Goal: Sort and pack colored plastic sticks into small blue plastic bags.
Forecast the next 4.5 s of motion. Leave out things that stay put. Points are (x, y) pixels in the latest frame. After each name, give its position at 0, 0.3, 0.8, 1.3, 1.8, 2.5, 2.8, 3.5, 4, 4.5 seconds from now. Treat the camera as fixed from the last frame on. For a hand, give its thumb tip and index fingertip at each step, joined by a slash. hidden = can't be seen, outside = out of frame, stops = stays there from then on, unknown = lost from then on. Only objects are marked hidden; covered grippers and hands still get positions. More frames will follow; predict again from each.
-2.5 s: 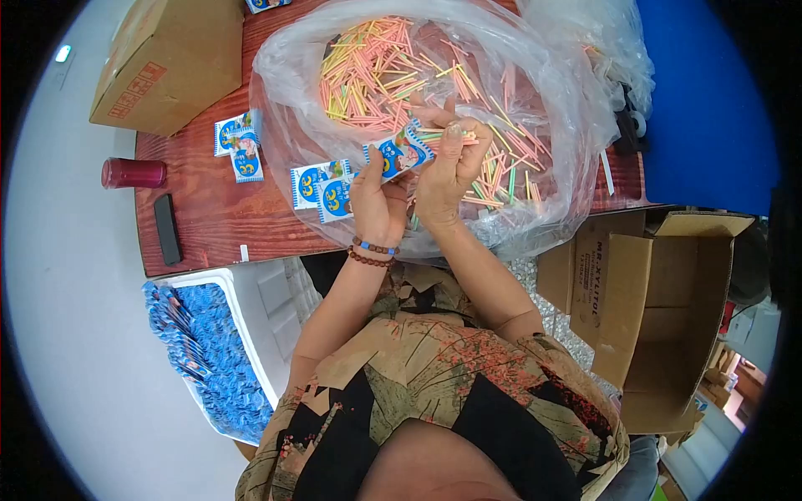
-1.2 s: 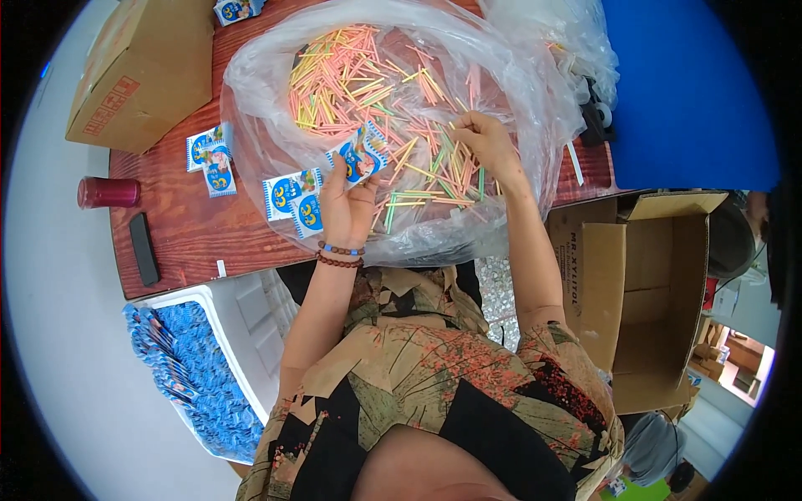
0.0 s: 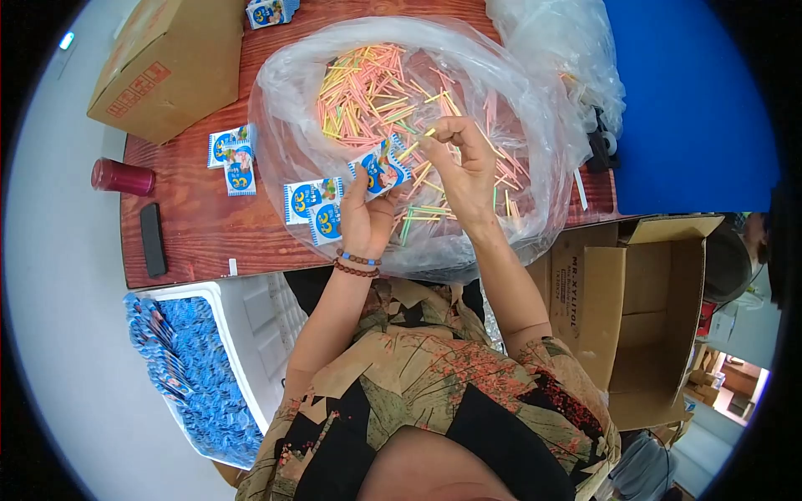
small blue printed plastic bag: (381, 168) (382, 165) (412, 154) (375, 156) (302, 190) (242, 173) (238, 179) stops
small blue printed plastic bag: (328, 223) (328, 223) (328, 223) (328, 223) (328, 223) (328, 223) (336, 218) (340, 204) (354, 195) (346, 188)
left hand: (356, 169)/(373, 161) (357, 165)/(371, 156) (336, 171)/(348, 154) (357, 181)/(357, 170) (311, 204)/(308, 195) (239, 176)/(226, 174) (263, 190)/(246, 183) (329, 198)/(327, 194) (332, 193)/(332, 189) (317, 195)/(326, 199)
right hand: (426, 143)/(435, 130) (410, 149)/(411, 142) (400, 162)/(398, 151) (381, 166)/(380, 136) (334, 187)/(328, 179) (374, 192)/(368, 188) (375, 194)/(375, 182) (361, 191)/(360, 191) (370, 191)/(364, 187) (369, 197)/(359, 181)

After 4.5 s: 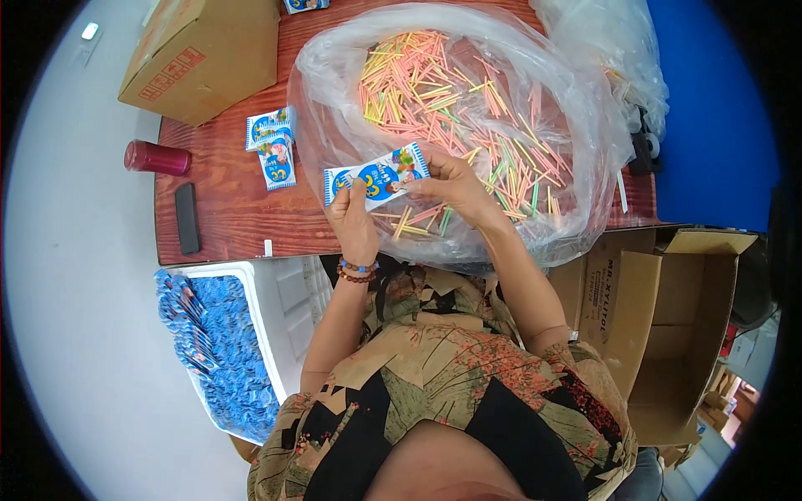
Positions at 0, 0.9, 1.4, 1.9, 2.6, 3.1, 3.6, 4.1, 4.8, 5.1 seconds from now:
small blue printed plastic bag: (388, 175) (402, 181) (402, 181) (409, 188) (395, 182) (383, 198) (383, 206) (361, 197) (356, 190) (353, 194)
left hand: (359, 180)/(368, 184) (384, 182)/(384, 177) (372, 173)/(379, 174) (379, 176)/(394, 177) (368, 180)/(383, 178) (359, 191)/(376, 191) (359, 200)/(373, 196) (339, 195)/(354, 204) (333, 194)/(355, 199) (331, 199)/(352, 191)
right hand: (412, 185)/(402, 168) (419, 176)/(415, 174) (437, 200)/(431, 171) (427, 208)/(410, 189) (420, 202)/(414, 195) (418, 81)/(417, 84) (390, 115)/(382, 108) (376, 120)/(370, 111) (367, 111)/(354, 98) (369, 111)/(362, 103)

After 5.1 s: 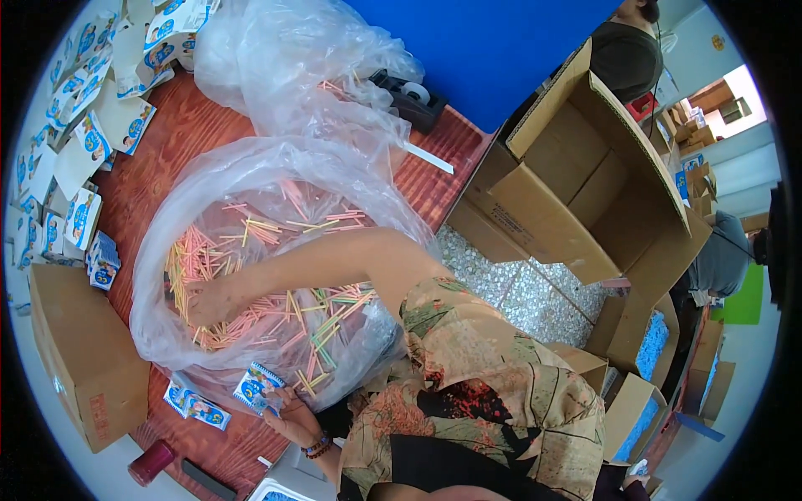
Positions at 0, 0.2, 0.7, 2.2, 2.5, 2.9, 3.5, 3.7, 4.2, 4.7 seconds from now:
small blue printed plastic bag: (263, 391) (262, 393) (260, 386) (284, 383) (279, 384) (284, 382) (284, 381) (284, 378) (283, 382) (250, 358)
bunch of mostly yellow sticks: hidden (194, 330) (196, 288) (233, 284) (231, 287) (215, 305) (225, 284) (236, 276) (240, 297) (230, 305)
left hand: (256, 408)/(262, 388) (255, 407)/(261, 389) (252, 404)/(257, 389) (266, 396)/(268, 385) (264, 395)/(268, 387) (265, 394)/(269, 385) (267, 392)/(271, 386) (267, 391)/(271, 385) (265, 393)/(269, 388) (242, 377)/(250, 368)
right hand: (214, 322)/(205, 321) (212, 324)/(204, 321) (200, 304)/(197, 292) (219, 288)/(214, 288) (212, 274)/(207, 279) (228, 307)/(227, 305) (223, 283)/(224, 285) (216, 270)/(214, 272) (230, 302)/(223, 298) (212, 277)/(208, 282)

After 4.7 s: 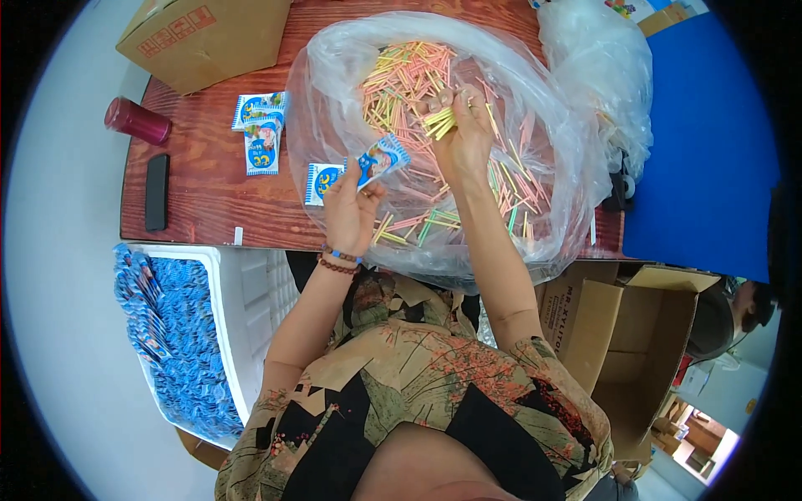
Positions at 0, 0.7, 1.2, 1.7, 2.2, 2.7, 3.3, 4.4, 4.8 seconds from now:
small blue printed plastic bag: (378, 162) (403, 165) (401, 167) (399, 165) (401, 161) (402, 158) (404, 160) (394, 162) (332, 174)
bunch of mostly yellow sticks: (442, 120) (452, 139) (447, 141) (442, 149) (431, 138) hidden hidden hidden hidden
left hand: (351, 163)/(366, 166) (371, 160)/(388, 169) (372, 161)/(390, 169) (368, 161)/(388, 165) (372, 158)/(389, 156) (374, 156)/(394, 154) (376, 156)/(398, 152) (391, 172)/(390, 162) (335, 177)/(336, 170)
right hand: (461, 95)/(458, 92) (475, 112)/(470, 110) (468, 114)/(461, 112) (465, 128)/(460, 123) (437, 132)/(425, 124) (486, 116)/(479, 84) (457, 132)/(464, 89) (410, 165)/(401, 161) (352, 175)/(358, 180)

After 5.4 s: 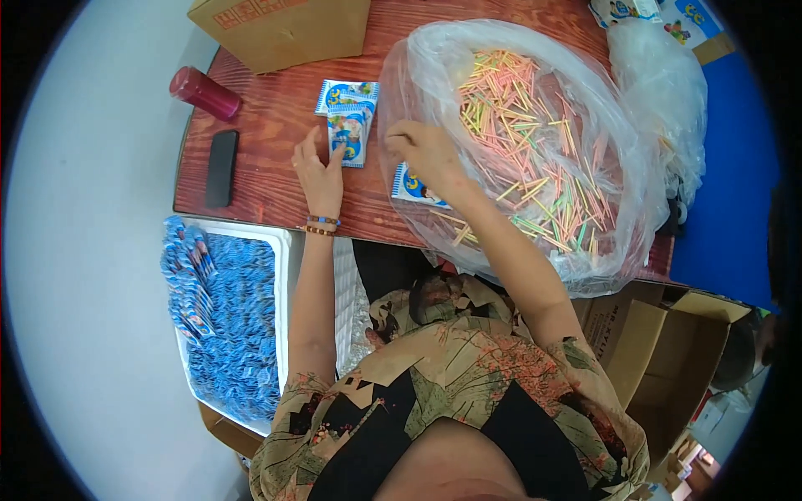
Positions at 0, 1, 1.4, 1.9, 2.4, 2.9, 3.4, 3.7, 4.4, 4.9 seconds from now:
small blue printed plastic bag: (419, 187) (448, 172) (470, 182) (472, 185) (485, 199) (490, 197) (447, 196) (444, 202) (450, 204) (450, 203)
left hand: (340, 145)/(319, 131) (425, 160)/(428, 155) (442, 171)/(447, 168) (435, 169)/(445, 172) (451, 176)/(463, 176) (456, 177)/(468, 184) (418, 181)/(431, 182) (415, 186)/(428, 185) (423, 187)/(437, 186) (421, 186)/(435, 183)
right hand: (395, 143)/(396, 143) (465, 168)/(461, 165) (478, 182)/(474, 181) (508, 202)/(508, 182) (491, 219)/(477, 201) (494, 217)/(485, 201) (527, 119)/(522, 115) (503, 67)/(506, 69) (501, 70)/(501, 69) (512, 82)/(509, 79)

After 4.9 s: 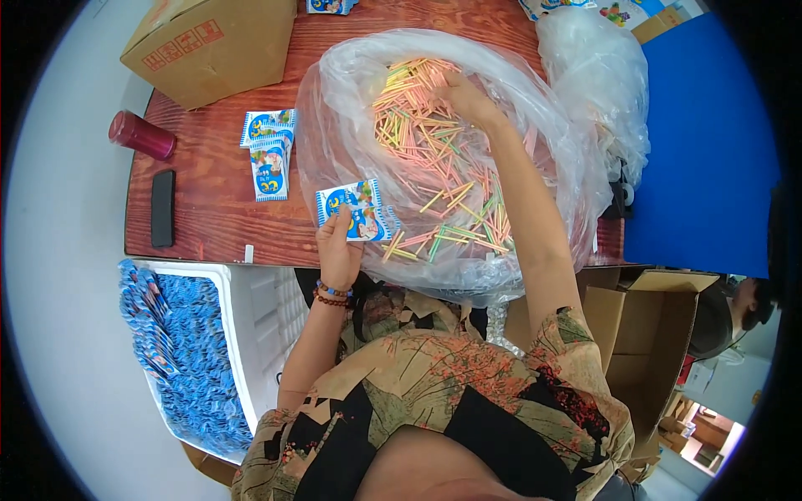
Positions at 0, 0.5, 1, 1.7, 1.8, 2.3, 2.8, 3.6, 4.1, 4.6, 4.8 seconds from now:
small blue printed plastic bag: (367, 223) (363, 223) (361, 223) (359, 221) (354, 216) (405, 190) (406, 192) (403, 180) (428, 177) (323, 189) (270, 174)
bunch of pink sticks: (437, 83) (448, 114) (450, 127) (455, 135) (459, 134) (485, 162) (468, 181) hidden hidden hidden hidden
left hand: (341, 209)/(354, 203) (339, 209)/(349, 205) (335, 210)/(347, 206) (333, 209)/(346, 205) (335, 207)/(348, 202) (376, 183)/(391, 188) (383, 183)/(399, 190) (376, 179)/(395, 168) (392, 188)/(377, 162) (315, 193)/(314, 185) (266, 180)/(264, 172)
right hand: (428, 89)/(426, 86) (440, 126)/(439, 118) (441, 137)/(443, 123) (447, 141)/(447, 136) (451, 137)/(450, 133) (495, 155)/(481, 142) (469, 179)/(468, 170) (421, 188)/(419, 166) (436, 176)/(430, 166) (332, 187)/(342, 193) (278, 170)/(289, 180)

